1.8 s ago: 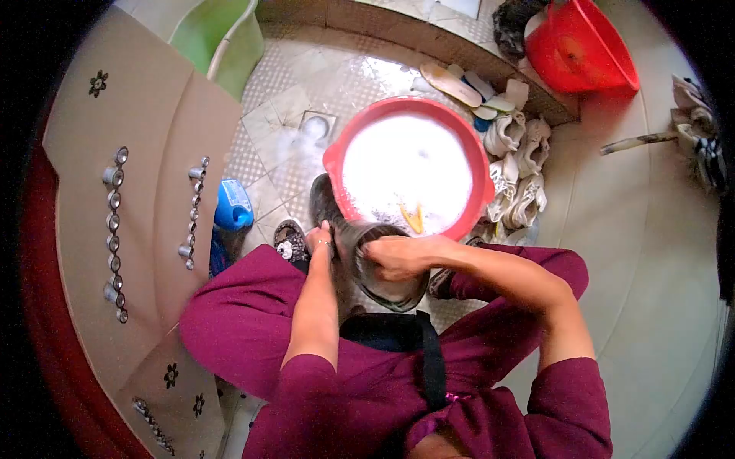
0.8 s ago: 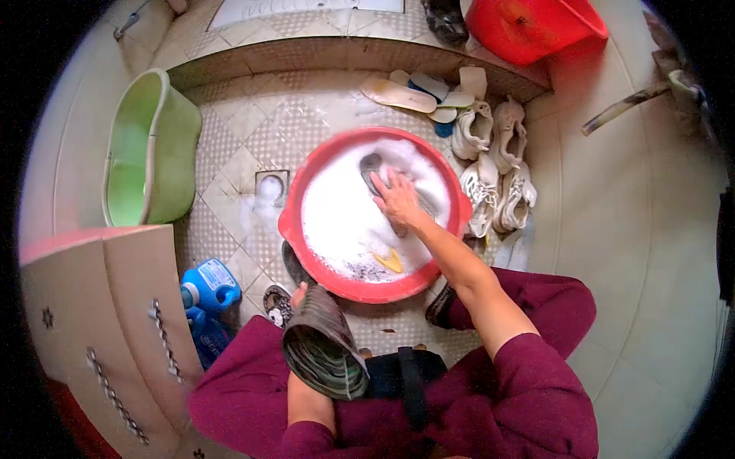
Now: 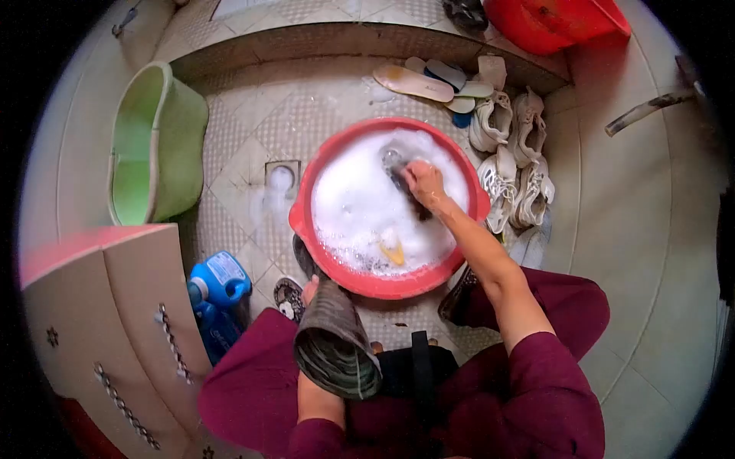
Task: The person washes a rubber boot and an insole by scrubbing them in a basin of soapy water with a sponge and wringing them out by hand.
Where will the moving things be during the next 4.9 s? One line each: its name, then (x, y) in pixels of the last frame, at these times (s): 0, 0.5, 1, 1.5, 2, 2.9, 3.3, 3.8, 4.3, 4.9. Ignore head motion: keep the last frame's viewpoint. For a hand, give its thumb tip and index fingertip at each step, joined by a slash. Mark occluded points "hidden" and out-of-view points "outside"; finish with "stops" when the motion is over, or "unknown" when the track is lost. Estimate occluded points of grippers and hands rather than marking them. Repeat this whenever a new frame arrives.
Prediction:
camouflage rubber boot: (331, 321) (334, 324) (323, 328) (323, 328) (349, 317) (328, 394) (346, 361) (429, 254) (363, 199) (379, 173)
left hand: (317, 276)/(322, 285) (317, 277)/(318, 282) (283, 256)/(284, 254) (260, 275)/(255, 267) (347, 368)/(354, 356) (337, 422)/(321, 403) (390, 388)/(370, 365) (435, 283)/(429, 251) (396, 280)/(387, 251) (418, 236)/(410, 219)
right hand: (405, 172)/(410, 172) (412, 216)/(409, 208) (384, 254)/(375, 229) (328, 355)/(317, 318) (359, 318)/(346, 309) (320, 427)/(293, 427) (373, 405)/(343, 406) (449, 299)/(433, 286) (380, 293)/(356, 279) (442, 248)/(433, 229)

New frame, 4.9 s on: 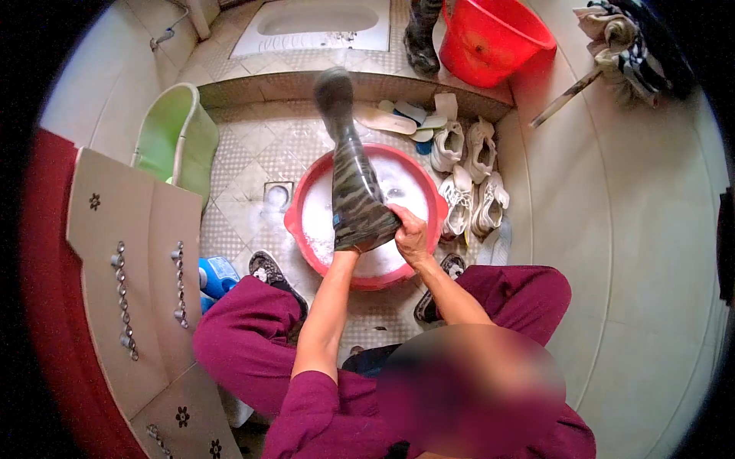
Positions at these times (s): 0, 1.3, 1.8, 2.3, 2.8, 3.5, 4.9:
camouflage rubber boot: (355, 178) (362, 180) (366, 185) (366, 188) (366, 192) (382, 195) (246, 142)
left hand: (385, 221)/(378, 208) (379, 229)/(380, 219) (379, 233)/(376, 224) (381, 232)/(378, 225) (365, 258)/(356, 256) (363, 275)/(353, 271) (195, 121)/(181, 126)
right hand: (402, 221)/(392, 205) (392, 249)/(392, 248) (394, 250)/(393, 243) (392, 252)/(391, 243) (394, 248)/(396, 249) (401, 250)/(406, 246) (260, 49)/(260, 60)

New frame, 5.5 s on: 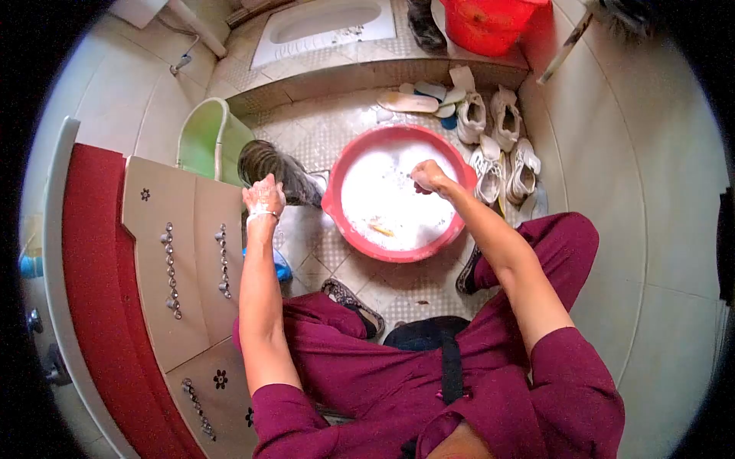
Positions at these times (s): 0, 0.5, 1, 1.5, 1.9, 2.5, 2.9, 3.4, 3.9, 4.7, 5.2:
gray insole: hidden hidden hidden (388, 182) (389, 202) (383, 206) (386, 211) (371, 234) (377, 255) (389, 261) (398, 257)
yellow scrubbing sponge: (381, 228) (381, 228) (381, 228) (381, 228) (381, 228) (381, 228) (409, 214) (395, 220) (387, 249) (389, 247) (400, 229)
left hand: (281, 185)/(272, 186) (298, 183)/(278, 160) (389, 222)/(379, 199) (390, 189)/(390, 190) (373, 214)/(374, 217) (361, 206)/(364, 205) (371, 214)/(370, 212) (374, 239)/(371, 237) (358, 247)/(368, 246) (394, 269)/(396, 256) (398, 257)/(395, 257)
right hand: (415, 176)/(414, 184) (417, 219)/(415, 216) (416, 201)/(425, 173) (414, 197)/(415, 196) (415, 201)/(409, 192) (395, 228)/(383, 210) (418, 226)/(423, 209) (389, 232)/(395, 210) (387, 258)/(389, 239) (394, 255)/(393, 241) (399, 235)/(406, 223)

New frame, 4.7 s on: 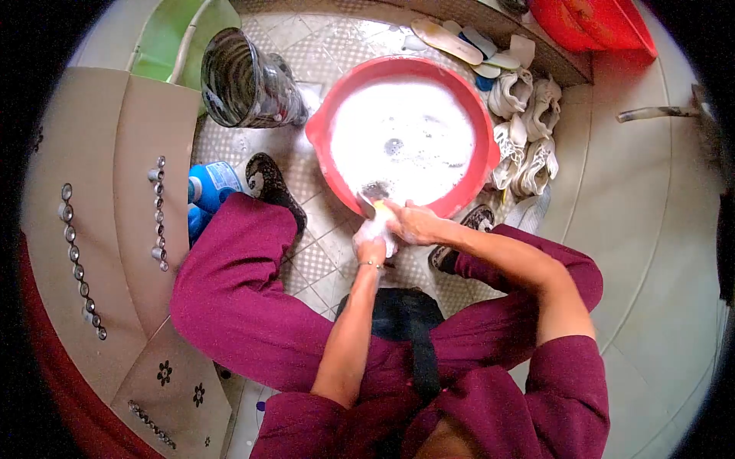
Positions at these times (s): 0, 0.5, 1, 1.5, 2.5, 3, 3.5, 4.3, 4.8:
gray insole: (376, 224) (386, 219) (380, 223) (387, 227) (393, 238) stops
yellow scrubbing sponge: (382, 210) (400, 187) (379, 193) (382, 190) (387, 208) (382, 193) (382, 190) (382, 189) (389, 195)
left hand: (379, 235)/(386, 220) (387, 221)/(381, 217) (383, 227)/(383, 223) (390, 239)/(384, 235) (388, 231)/(387, 227) (388, 231)/(387, 228) (387, 232)/(383, 234) (387, 232)/(381, 235) (389, 227)/(387, 228)
right hand: (389, 224)/(389, 203) (396, 196)/(405, 181) (379, 202)/(383, 188) (379, 202)/(384, 192) (392, 216)/(391, 204) (385, 203)/(390, 196) (381, 199)/(386, 192) (379, 195)/(382, 192) (389, 207)/(390, 194)

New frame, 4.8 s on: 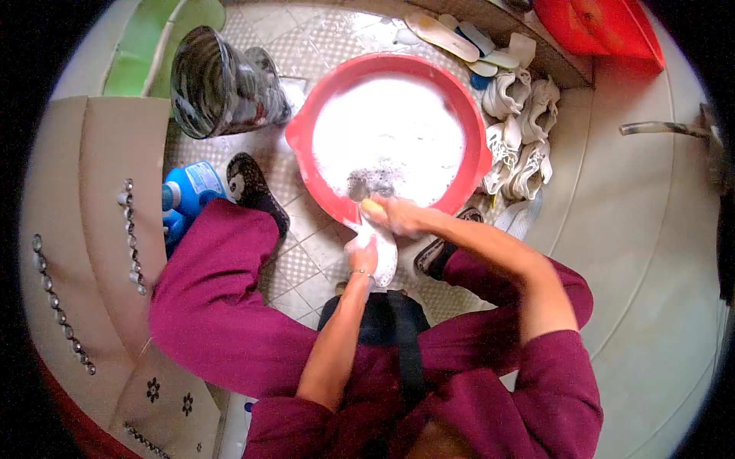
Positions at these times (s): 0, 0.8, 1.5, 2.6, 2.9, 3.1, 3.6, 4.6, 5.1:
gray insole: (378, 243) (376, 242) (372, 241) (375, 216) (374, 230) (368, 241) (374, 234) (382, 249) (383, 251)
yellow scrubbing sponge: (372, 209) (373, 203) (373, 201) (402, 243) (402, 220) (370, 238) (377, 208) (379, 232) (387, 231)
left hand: (373, 233)/(371, 233) (372, 232)/(369, 233) (365, 230)/(364, 231) (384, 228)/(368, 231) (372, 245)/(368, 238) (367, 242)/(368, 240) (373, 242)/(371, 242) (383, 258)/(380, 259) (388, 245)/(386, 247)
right hand: (373, 214)/(375, 199) (375, 213)/(377, 199) (374, 199)/(382, 191) (396, 212)/(390, 216) (395, 232)/(407, 210) (371, 250)/(373, 222) (379, 215)/(383, 205) (382, 239)/(381, 224) (391, 240)/(389, 218)

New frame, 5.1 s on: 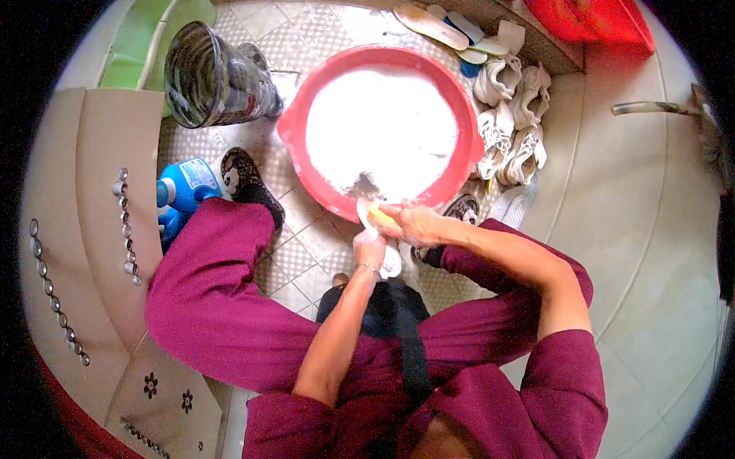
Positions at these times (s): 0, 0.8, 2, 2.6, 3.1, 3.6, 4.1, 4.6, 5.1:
gray insole: (379, 239) (381, 236) (381, 235) (378, 239) (374, 232) (364, 239) (362, 235) (367, 234) (373, 237)
yellow scrubbing sponge: (381, 217) (375, 199) (365, 195) (369, 205) (374, 219) (368, 219) (363, 204) (363, 192) (360, 191)
right hand: (386, 226)/(384, 205) (381, 206)/(381, 195) (368, 204)/(364, 191) (372, 215)/(371, 196) (380, 228)/(373, 210) (375, 231)/(368, 208) (366, 210)/(369, 192) (364, 203)/(366, 195) (363, 199)/(364, 186)

